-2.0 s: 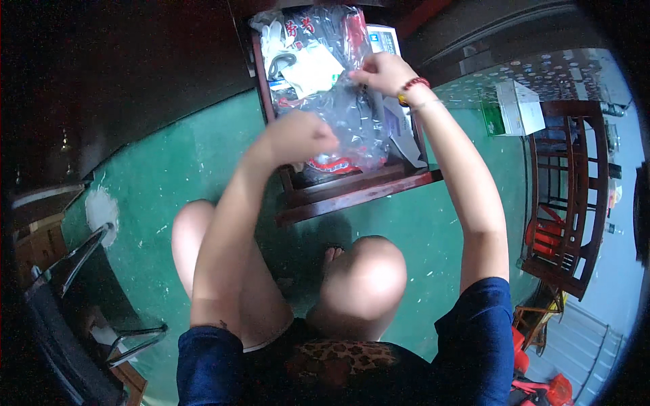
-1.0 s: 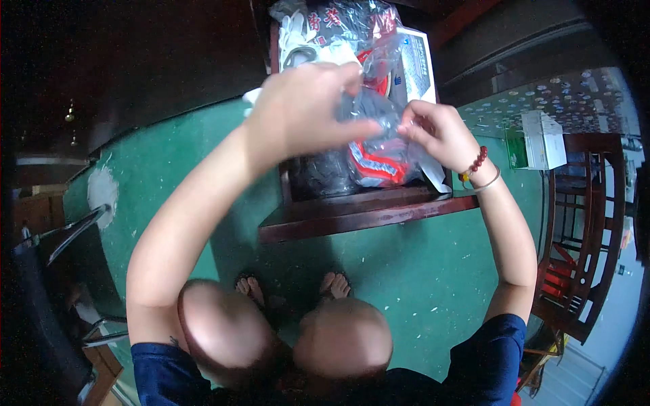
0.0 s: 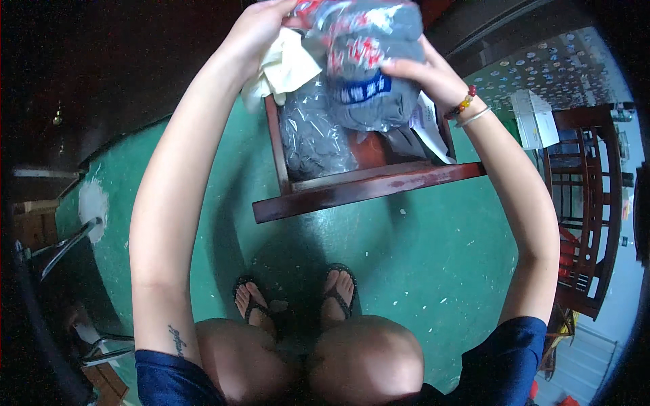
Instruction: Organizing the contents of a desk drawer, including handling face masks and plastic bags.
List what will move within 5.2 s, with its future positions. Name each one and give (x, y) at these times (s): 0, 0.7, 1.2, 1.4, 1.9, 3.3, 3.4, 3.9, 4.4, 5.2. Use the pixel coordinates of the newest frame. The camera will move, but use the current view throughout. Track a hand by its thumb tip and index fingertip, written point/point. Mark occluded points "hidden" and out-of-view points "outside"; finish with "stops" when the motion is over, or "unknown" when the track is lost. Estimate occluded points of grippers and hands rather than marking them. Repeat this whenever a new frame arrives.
cream latex gloves: (282, 69) (254, 120) hidden hidden hidden (235, 127) (244, 135) (240, 133) (235, 132) (312, 61)
bag of gray gloves with blue label: (371, 66) (442, 78) (355, 128) (364, 129) (368, 130) hidden hidden (368, 117) stops
clear bag of gray gloves: (315, 134) (315, 134) (315, 134) (315, 134) (315, 134) (340, 131) (344, 133) (313, 133) (312, 141) (307, 128)
bag of gray gloves with red lettering: (334, 10) (334, 10) (334, 10) (334, 10) (334, 10) (334, 10) (334, 10) (334, 10) (334, 10) (351, 22)
left hand: (297, 1)/(303, 8) (280, 93)/(275, 83) (277, 105)/(279, 102) (281, 104)/(282, 103) (289, 115)/(290, 111) (257, 74)/(261, 70) (277, 88)/(280, 72) (286, 93)/(271, 85) (318, 136)/(316, 99) (348, 7)/(329, 12)
right hand: (385, 67)/(387, 34) (497, 42)/(472, 33) (357, 117)/(357, 83) (345, 113)/(346, 81) (369, 90)/(340, 66) (441, 168)/(447, 163) (442, 168)/(450, 163) (341, 109)/(340, 104) (357, 46)/(360, 32) outside

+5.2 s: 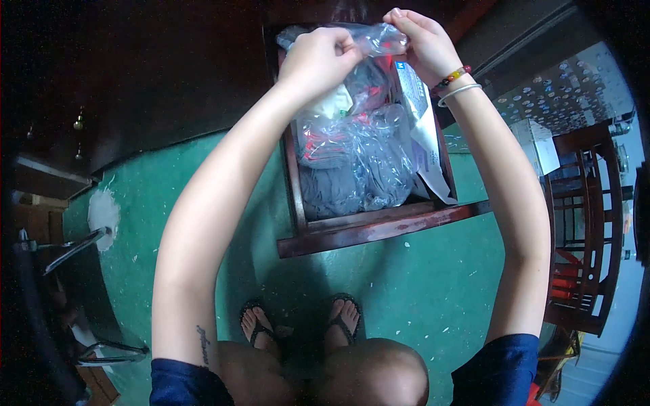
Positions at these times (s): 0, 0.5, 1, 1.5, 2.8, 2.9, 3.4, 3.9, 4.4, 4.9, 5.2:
cream latex gloves: (330, 104) (323, 105) (291, 104) (264, 104) (267, 102) (263, 105) (280, 113) (292, 100) (324, 102) (346, 103) (344, 111)
bag of gray gloves with red lettering: (366, 66) (346, 68) (352, 70) (330, 60) (350, 44) (346, 43) (318, 55) (315, 50) (316, 50) (336, 29) (336, 29)
white and blue cardboard box: (420, 124) (420, 124) (420, 124) (420, 124) (420, 124) (420, 124) (420, 124) (420, 124) (420, 124) (415, 105) (413, 98)
left hand: (365, 53)/(347, 56) (328, 77)/(313, 74) (330, 105)/(335, 96) (335, 129)/(353, 120) (330, 102)/(357, 73) (330, 103)/(343, 87) (283, 91)/(269, 90) (290, 80)/(277, 78) (307, 110)/(297, 96) (374, 77)/(385, 57) (370, 80)/(381, 61)
right hand: (393, 10)/(382, 16) (367, 83)/(360, 61) (379, 104)/(376, 92) (382, 120)/(371, 110) (388, 91)/(380, 82) (378, 100)/(369, 89) (319, 62)/(345, 39) (319, 65)/(332, 42) (314, 68)/(327, 42) (389, 89)/(411, 48) (398, 94)/(415, 43)

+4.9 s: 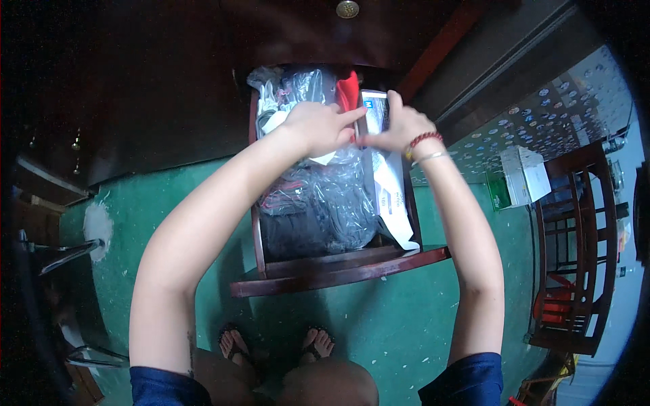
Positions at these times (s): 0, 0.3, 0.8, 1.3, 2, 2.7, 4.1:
cream latex gloves: (323, 157) (321, 165) (320, 165) (313, 167) (299, 167) (283, 172) hidden
bag of gray gloves with red lettering: (310, 89) (310, 89) (310, 89) (310, 89) (310, 89) (310, 89) (360, 100)
white and blue cardboard box: (386, 167) (386, 160) (407, 150) (406, 156) (385, 176) stops
left hand: (351, 130)/(365, 107) (347, 133)/(361, 111) (338, 135)/(332, 125) (333, 134)/(332, 122) (327, 135)/(330, 119) (310, 136)/(313, 116) (296, 170)/(275, 169)
right hand: (368, 141)/(395, 93) (377, 146)/(398, 90) (426, 133)/(453, 76) (427, 144)/(449, 86) (359, 133)/(357, 100) (348, 123)/(345, 94) (414, 76)/(412, 67)

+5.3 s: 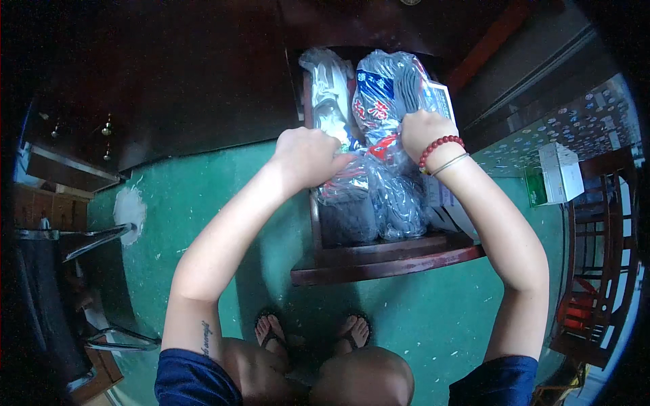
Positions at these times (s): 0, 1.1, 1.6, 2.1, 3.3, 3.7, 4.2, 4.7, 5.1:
cream latex gloves: hidden hidden hidden hidden hidden (385, 182) (366, 208) (366, 209) (370, 189)
bag of gray gloves with red lettering: (388, 99) (382, 99) (374, 94) (367, 92) (370, 107) (380, 100) stops
left hand: (349, 159)/(326, 156) (370, 100)/(360, 90) (364, 135)/(349, 127) (352, 150)/(366, 132) (359, 71)/(353, 66) (374, 187)/(373, 170) (351, 205)/(363, 196) (353, 212)/(359, 199) (383, 187)/(390, 164)
right hand: (412, 126)/(414, 130) (393, 91)/(394, 92) (418, 110)/(422, 103) (390, 143)/(383, 136) (392, 111)/(403, 99) (396, 105)/(407, 95) (409, 144)/(412, 140) (421, 120)/(429, 126) (426, 188)/(413, 192)

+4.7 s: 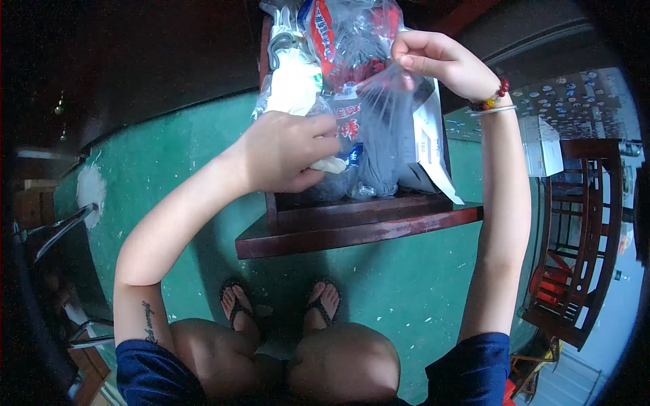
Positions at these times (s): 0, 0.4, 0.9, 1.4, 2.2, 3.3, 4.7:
cream latex gloves: (329, 163) (334, 140) (330, 119) (326, 102) (321, 83) (310, 89) (323, 99)
bag of gray gloves with blue label: (372, 144) (373, 160) (367, 149) stops
bag of gray gloves with red lettering: (350, 39) (350, 39) (350, 39) (343, 35) (357, 41) (339, 35) (333, 31)
left hand: (314, 167)/(321, 151) (350, 137)/(359, 111) (328, 178)/(335, 169) (341, 69)/(344, 35) (315, 18)/(325, 25) (336, 56)/(320, 55) (331, 75)/(335, 65)
right hand: (399, 63)/(407, 72) (402, 140)/(386, 143) (393, 114)/(372, 102) (377, 76)/(381, 68) (391, 22)/(389, 13) (364, 70)/(361, 52) (369, 71)/(354, 59)

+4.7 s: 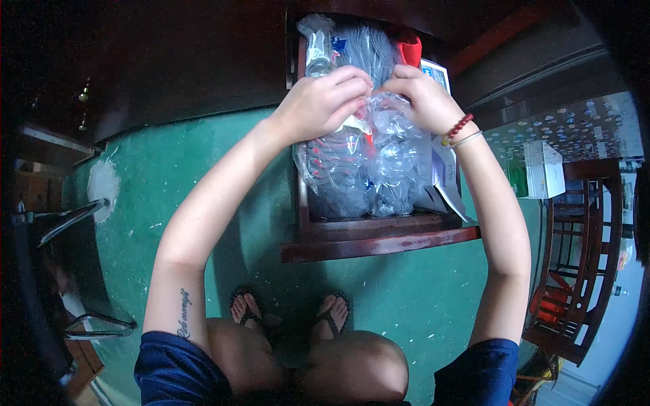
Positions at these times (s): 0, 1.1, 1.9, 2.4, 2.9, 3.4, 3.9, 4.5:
cream latex gloves: (353, 124) (359, 126) (336, 107) (350, 110) hidden hidden hidden (159, 169)
bag of gray gloves with red lettering: (366, 61) (365, 61) (371, 67) (377, 65) (373, 63) (367, 62) (363, 62) (376, 70)
pair of gray work gloves: hidden hidden hidden hidden hidden hidden (518, 27) (112, 123)
left hand: (362, 103)/(365, 93) (361, 103)/(377, 93) (333, 85)/(341, 83) (361, 80)/(365, 59) (382, 124)/(398, 112) (377, 123)/(389, 108) (381, 116)/(394, 96) (97, 127)/(113, 105)
right hand: (393, 99)/(380, 88) (400, 80)/(398, 78) (417, 88)/(423, 86) (400, 84)/(403, 55) (416, 109)/(421, 112) (409, 100)/(409, 97) (564, 68)/(541, 44) (338, 291)/(331, 280)

